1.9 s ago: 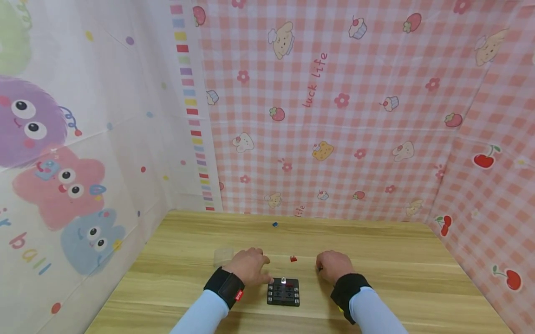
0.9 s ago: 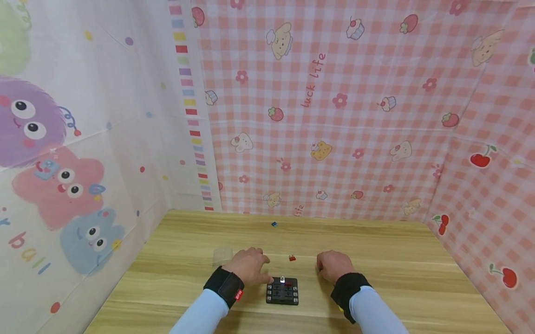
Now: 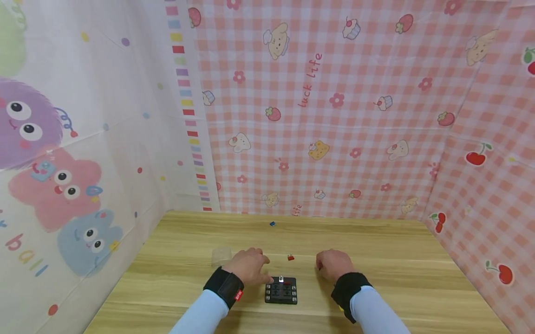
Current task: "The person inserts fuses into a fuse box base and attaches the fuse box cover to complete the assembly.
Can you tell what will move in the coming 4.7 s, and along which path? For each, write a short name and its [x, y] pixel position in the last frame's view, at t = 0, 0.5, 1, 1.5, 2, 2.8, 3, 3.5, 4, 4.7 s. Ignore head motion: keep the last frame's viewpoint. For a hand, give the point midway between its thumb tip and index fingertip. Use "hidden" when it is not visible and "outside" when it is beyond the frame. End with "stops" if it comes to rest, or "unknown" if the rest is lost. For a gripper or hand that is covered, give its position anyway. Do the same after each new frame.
blue blade fuse: hidden hidden [312, 266] [305, 267] [298, 262] [293, 268] [293, 268] [290, 271] [289, 277] hidden
left hand: [269, 268] [270, 269] [271, 271] [273, 275] [273, 281] [274, 285] stops
right hand: [316, 264] [313, 265] [308, 263] [301, 262] [294, 258] [291, 263] [290, 265] [288, 267] [287, 273] [285, 279]

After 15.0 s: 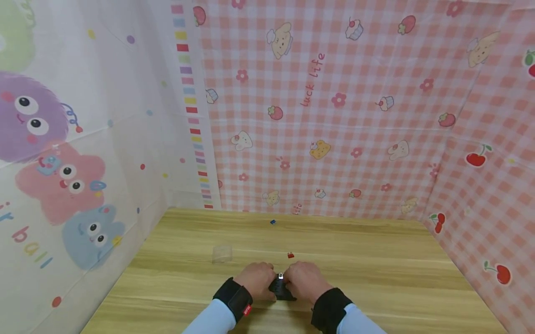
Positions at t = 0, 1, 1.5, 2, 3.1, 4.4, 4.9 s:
left hand: [272, 286] [274, 279] [274, 270] [274, 266] [271, 249] [274, 241] [276, 237]
right hand: [285, 281] [290, 270] [297, 264] [298, 260] [297, 257] stops

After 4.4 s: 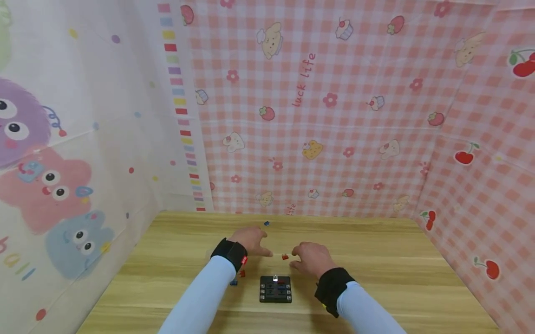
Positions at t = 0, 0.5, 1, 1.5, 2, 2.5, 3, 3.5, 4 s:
left hand: [268, 243] [270, 238] [271, 234] stops

